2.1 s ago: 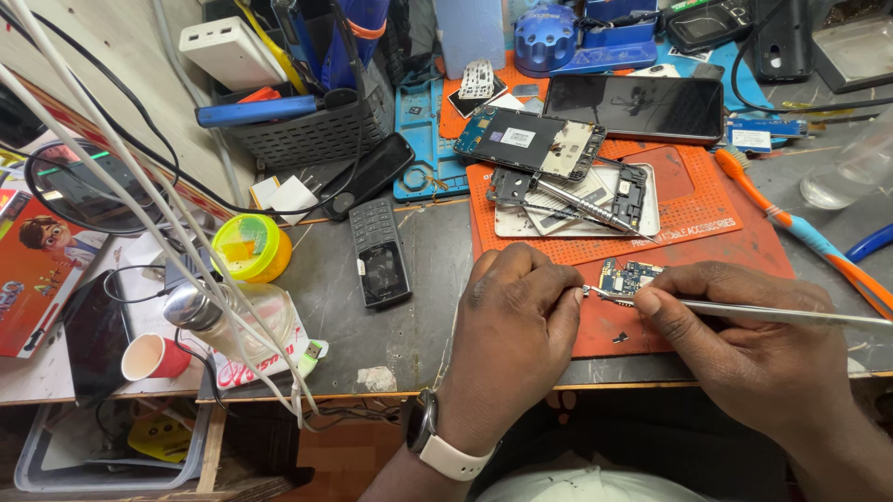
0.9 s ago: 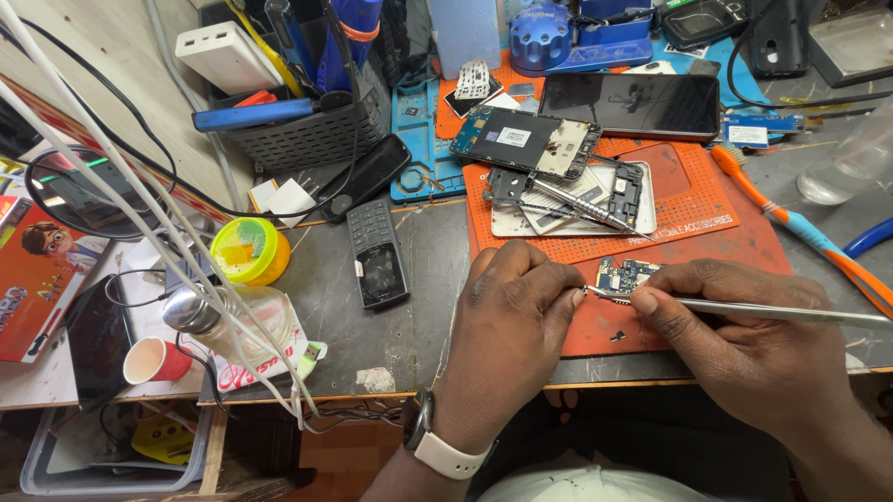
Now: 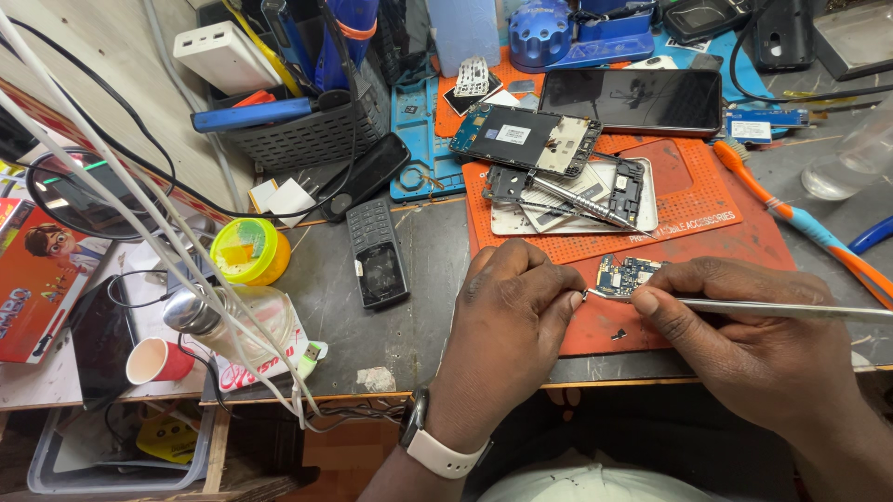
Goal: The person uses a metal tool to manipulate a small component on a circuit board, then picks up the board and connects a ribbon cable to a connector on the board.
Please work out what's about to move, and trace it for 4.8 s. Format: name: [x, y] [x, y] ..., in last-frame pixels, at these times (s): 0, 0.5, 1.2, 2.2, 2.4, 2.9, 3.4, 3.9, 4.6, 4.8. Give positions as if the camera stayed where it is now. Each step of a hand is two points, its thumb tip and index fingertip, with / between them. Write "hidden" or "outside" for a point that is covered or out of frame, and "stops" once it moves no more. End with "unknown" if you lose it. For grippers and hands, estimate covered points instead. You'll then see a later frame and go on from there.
long thin metal tool: [739, 307] [739, 308] [742, 307] [731, 306] [723, 302] [761, 316] [774, 325] [754, 333] [735, 329] [735, 327]
left hand: [579, 296]/[576, 287] [579, 297]/[576, 287] [578, 296]/[573, 292] [576, 295]/[568, 291] [577, 295]/[578, 279] [596, 331]/[582, 290] [564, 306]/[575, 289] [571, 312]/[584, 293] stops
right hand: [647, 300]/[650, 284] [648, 300]/[650, 285] [649, 304]/[649, 286] [643, 303]/[642, 292] [638, 299]/[644, 294] [663, 308]/[660, 284] [666, 315]/[671, 304] [650, 323]/[660, 308] [643, 324]/[650, 311] [644, 325]/[645, 310]

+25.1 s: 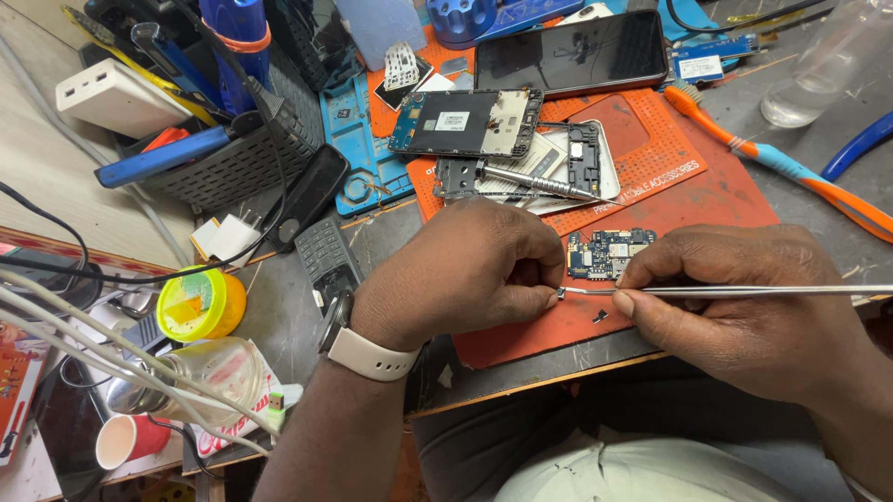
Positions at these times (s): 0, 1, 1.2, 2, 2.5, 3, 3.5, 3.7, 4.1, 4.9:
right hand: [627, 303]/[632, 289] [632, 305]/[630, 287] [628, 307]/[627, 289] [636, 283]/[641, 266] [625, 298]/[630, 286] [624, 299]/[627, 280] [629, 294]/[636, 280] [630, 291]/[636, 275] [626, 290]/[634, 276] [632, 301]/[631, 283]

